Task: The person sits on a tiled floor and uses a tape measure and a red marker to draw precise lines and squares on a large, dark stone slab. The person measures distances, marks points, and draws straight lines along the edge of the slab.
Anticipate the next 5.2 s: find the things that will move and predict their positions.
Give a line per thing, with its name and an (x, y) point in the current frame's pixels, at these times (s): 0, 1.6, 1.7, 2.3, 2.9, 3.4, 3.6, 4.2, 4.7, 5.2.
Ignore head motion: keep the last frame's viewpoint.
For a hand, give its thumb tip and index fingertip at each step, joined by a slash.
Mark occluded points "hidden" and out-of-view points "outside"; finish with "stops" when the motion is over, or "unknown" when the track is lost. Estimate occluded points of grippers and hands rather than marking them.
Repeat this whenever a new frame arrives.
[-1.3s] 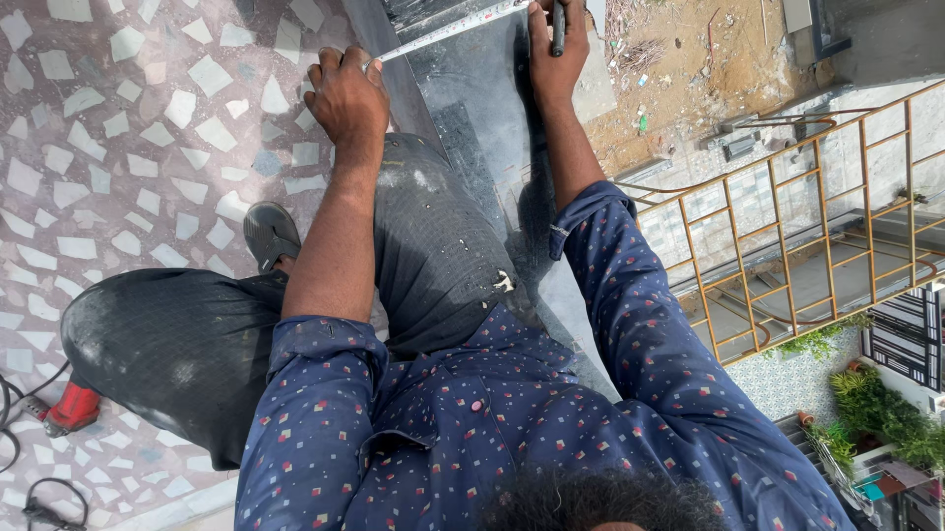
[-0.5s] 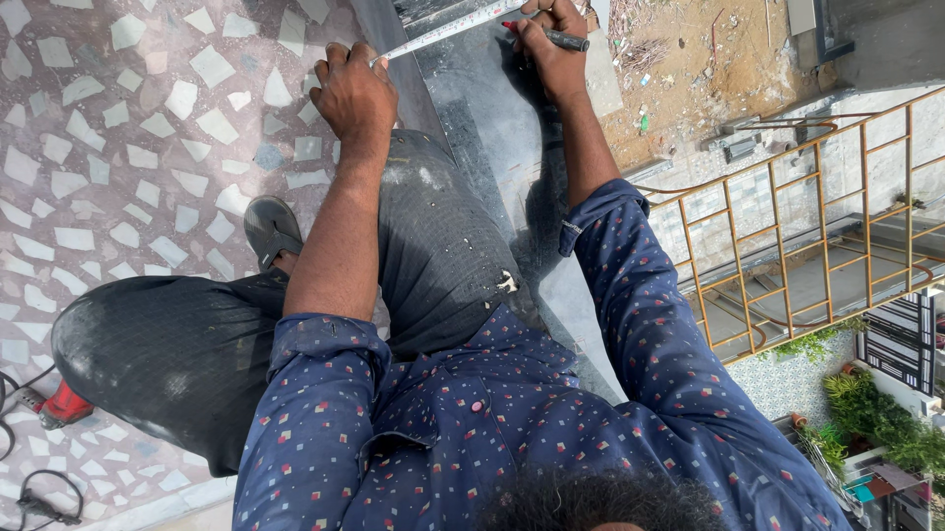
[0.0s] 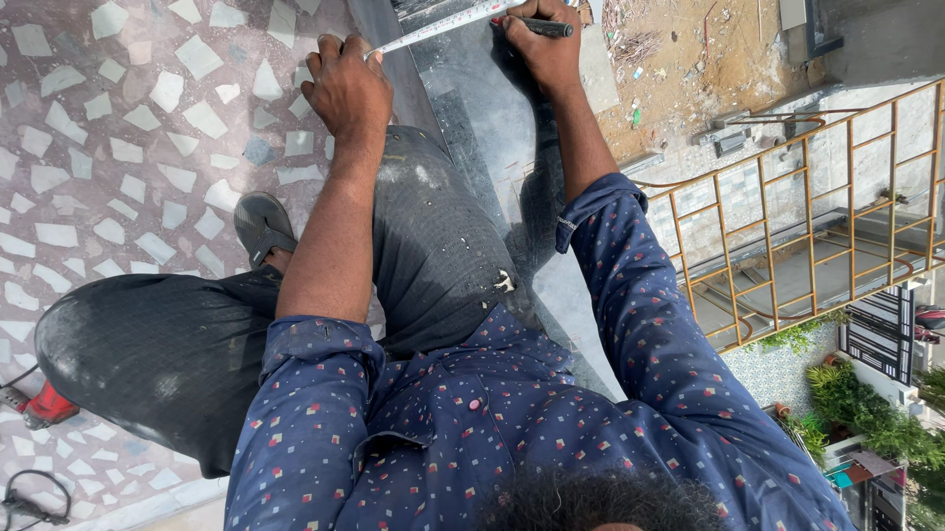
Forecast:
right hand: (511, 18)/(509, 21) (501, 17)/(499, 22) (499, 19)/(498, 21) (496, 22)/(496, 25) (496, 23)/(494, 22) (493, 24)/(499, 34) (493, 25)/(497, 32) (495, 29)/(493, 32) (492, 29)/(491, 30) (523, 16)/(518, 23)

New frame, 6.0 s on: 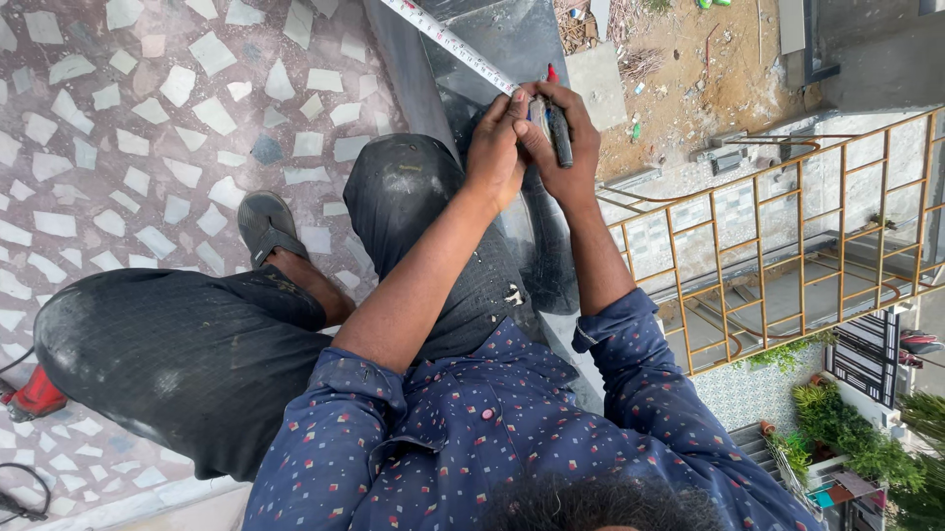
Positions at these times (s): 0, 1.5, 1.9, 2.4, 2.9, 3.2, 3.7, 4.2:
blue and white tape measure: (529, 106) (519, 35) (523, 34) (524, 42) (518, 50) (517, 53) (499, 55) (497, 57)
red marker with black barrel: (558, 124) (614, 12) (614, 23) (618, 37) (588, 51) (582, 66) (568, 61) (565, 64)
left hand: (512, 92)/(532, 84) (564, 73)/(534, 26) (567, 70)/(535, 23) (570, 79)/(539, 28) (569, 87)/(538, 34) (561, 102)/(541, 37) (553, 102)/(520, 43) (550, 103)/(517, 40)
right hand: (521, 123)/(545, 86) (625, 2)/outside (625, 15)/(616, 1) (625, 31)/(622, 20) (592, 43)/(586, 23) (591, 52)/(579, 40) (574, 41)/(562, 28) (567, 47)/(561, 25)

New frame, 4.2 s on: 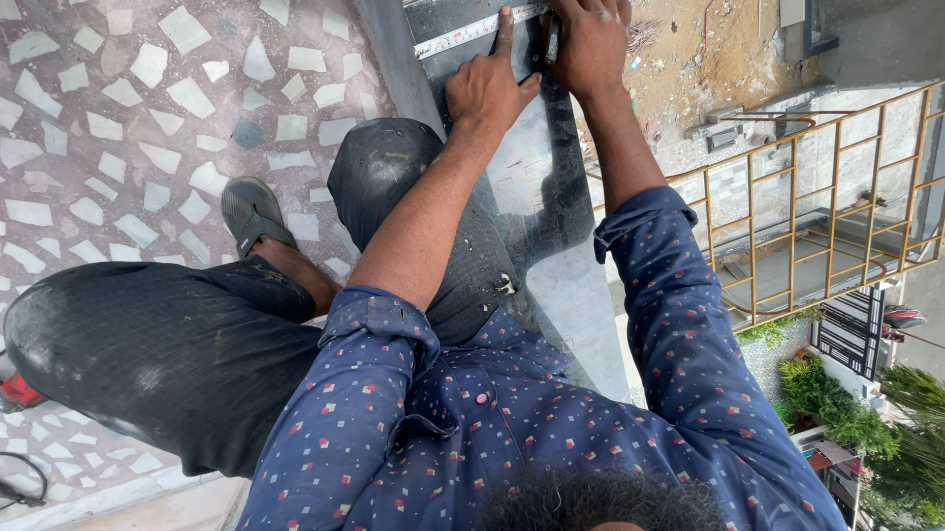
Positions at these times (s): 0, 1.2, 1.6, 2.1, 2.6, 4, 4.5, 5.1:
blue and white tape measure: (481, 28) (467, 34) (468, 31) (475, 20) (470, 26) hidden (650, 68) (522, 90)
red marker with black barrel: (554, 35) (515, 2) outside outside (544, 4) hidden (685, 120) (666, 154)
left hand: (539, 79)/(503, 10) (542, 81)/(504, 66) (543, 78)/(505, 69) (540, 72)/outside (529, 76)/(489, 1) outside (676, 29)/(646, 20) (487, 90)/(470, 72)
right hand: (556, 16)/outside (498, 4)/(503, 1) (493, 4)/outside outside outside (661, 41)/(651, 39) (679, 77)/(676, 67) (619, 141)/(646, 91)

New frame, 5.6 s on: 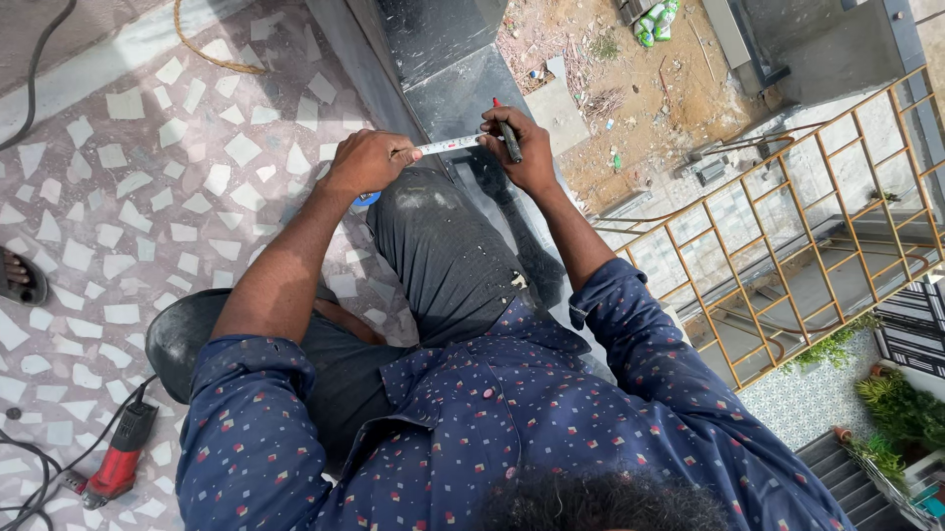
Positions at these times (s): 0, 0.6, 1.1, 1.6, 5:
blue and white tape measure: (436, 148) (444, 111) (440, 112) (407, 125) hidden
red marker with black barrel: (506, 136) (532, 79) (518, 97) (492, 103) hidden
left hand: (421, 155)/(412, 159) (404, 138)/(395, 142) (404, 134)/(395, 137) (390, 140)/(380, 144) (391, 143)/(380, 150)
right hand: (481, 139)/(488, 116) (507, 73)/(514, 67) (508, 83)/(517, 82) (488, 94)/(491, 97) unknown

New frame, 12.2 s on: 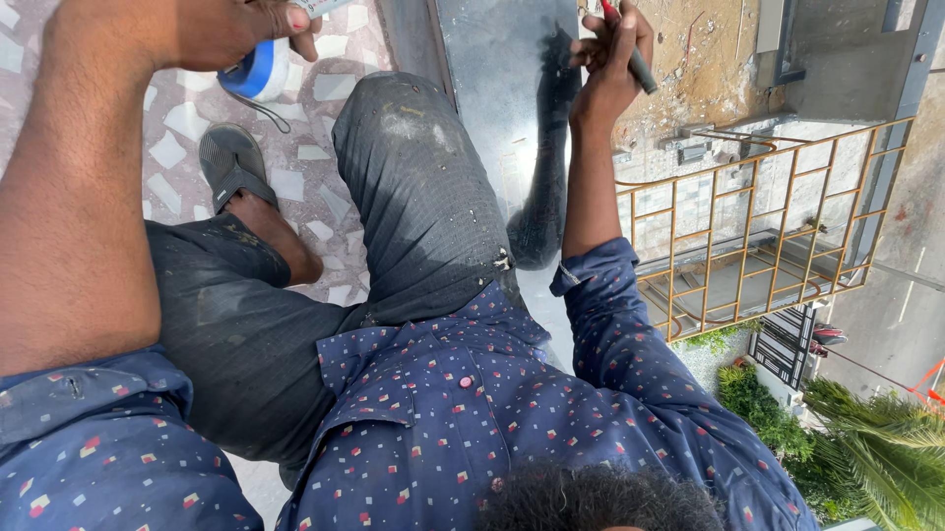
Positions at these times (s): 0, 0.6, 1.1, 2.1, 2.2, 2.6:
blue and white tape measure: (258, 66) (397, 140) (542, 245) (589, 429) (606, 431) (607, 405)
red marker with black barrel: (632, 53) (542, 202) (526, 337) (553, 466) (567, 466) (572, 443)
left hand: (309, 21)/(303, 33) (422, 121)/(428, 116) (553, 220)/(548, 216) (607, 228)/(672, 169) (624, 186)/(680, 123) (662, 151)/(716, 102)
right hand: (619, 31)/(606, 20) (521, 170)/(540, 118) (509, 321)/(539, 314) (566, 449)/(579, 457) (568, 448)/(581, 454) (582, 426)/(590, 430)

